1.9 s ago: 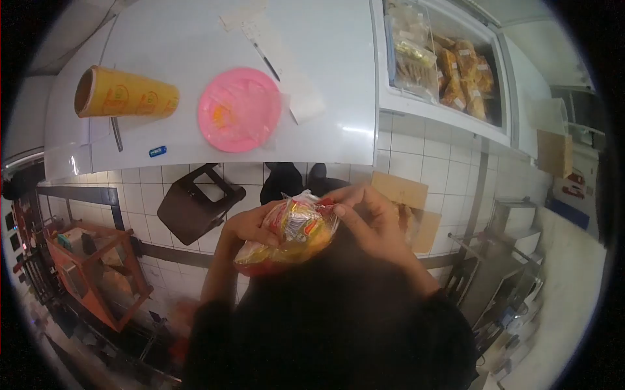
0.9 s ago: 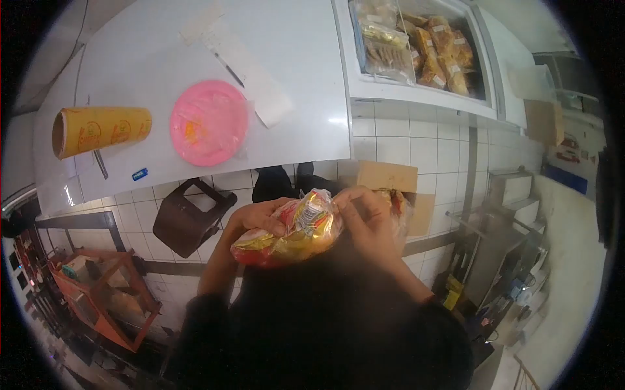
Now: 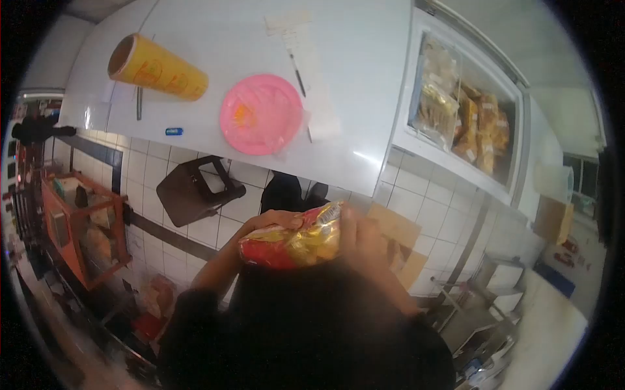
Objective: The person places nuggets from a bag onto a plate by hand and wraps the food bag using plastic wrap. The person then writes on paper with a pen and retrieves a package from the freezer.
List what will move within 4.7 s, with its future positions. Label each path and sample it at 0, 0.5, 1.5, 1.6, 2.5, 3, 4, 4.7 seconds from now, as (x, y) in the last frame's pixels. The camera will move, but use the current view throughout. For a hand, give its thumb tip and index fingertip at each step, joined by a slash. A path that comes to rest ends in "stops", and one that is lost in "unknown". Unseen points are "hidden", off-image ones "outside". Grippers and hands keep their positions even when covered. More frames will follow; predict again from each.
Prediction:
red and yellow nugget bag: (295, 240) (244, 191) (235, 158) (234, 157) (231, 152) (231, 150) outside outside
black pen: (297, 73) (295, 71) (317, 58) (318, 58) (321, 57) (320, 56) (326, 78) (323, 88)
clear package of pale yellow food: (439, 98) (439, 98) (439, 98) (439, 98) (439, 98) (439, 98) (439, 98) (447, 76)
left hand: (295, 230)/(321, 229) (224, 184)/(249, 183) (193, 136)/(210, 150) (193, 135)/(210, 149) (191, 128)/(206, 144) (190, 124)/(205, 141) outside (402, 81)/(402, 63)
right hand: (343, 211)/(337, 207) (296, 70)/(306, 69) (303, 51)/(307, 47) (304, 50)/(307, 47) (306, 49)/(310, 46) (305, 47)/(310, 45) (326, 91)/(342, 84) (448, 86)/(454, 79)

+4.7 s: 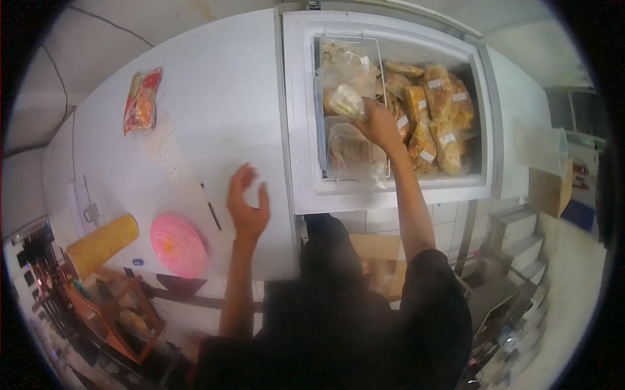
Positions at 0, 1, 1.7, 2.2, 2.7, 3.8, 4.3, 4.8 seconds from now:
clear package of pale yellow food: (348, 101) (252, 252) (253, 242) hidden hidden hidden hidden hidden
long paper strip with handwriting: (189, 195) (189, 195) (189, 195) (189, 195) (197, 176) (211, 179) (215, 181) (220, 186)
left hand: (260, 184)/(249, 165) (261, 274)/(266, 254) (143, 216)/(135, 210) (152, 154)/(144, 144) (144, 141)/(141, 138) stops
right hand: (350, 118)/(359, 100) (245, 259)/(251, 245) (242, 240)/(258, 230) (184, 194)/(178, 183) (184, 190)/(173, 181) (192, 195)/(184, 185) stops

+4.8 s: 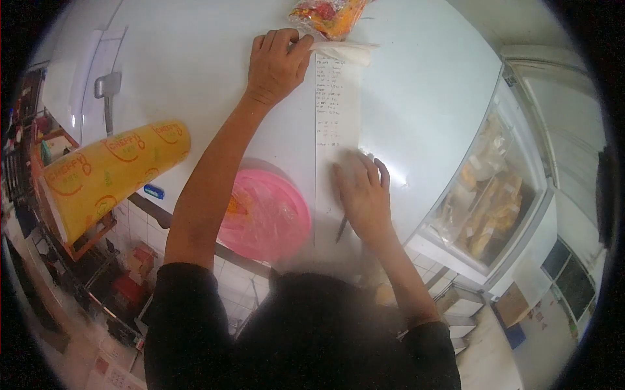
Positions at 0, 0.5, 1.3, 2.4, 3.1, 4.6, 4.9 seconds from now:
clear package of pale yellow food: hidden hidden (391, 291) (372, 332) (370, 325) (373, 322) (357, 330)
folded white napkin: (342, 52) (346, 61) (333, 74) stops
left hand: (307, 50)/(310, 39) (312, 62)/(315, 44) (379, 304)/(388, 273) (371, 341)/(376, 320) (359, 349)/(360, 322) (355, 351)/(359, 318) (340, 353)/(367, 331)
right hand: (346, 188)/(340, 166) (365, 209)/(385, 181) (409, 289)/(395, 278) (386, 326)/(388, 311) (372, 329)/(388, 301) (367, 324)/(391, 298) (386, 324)/(396, 301)

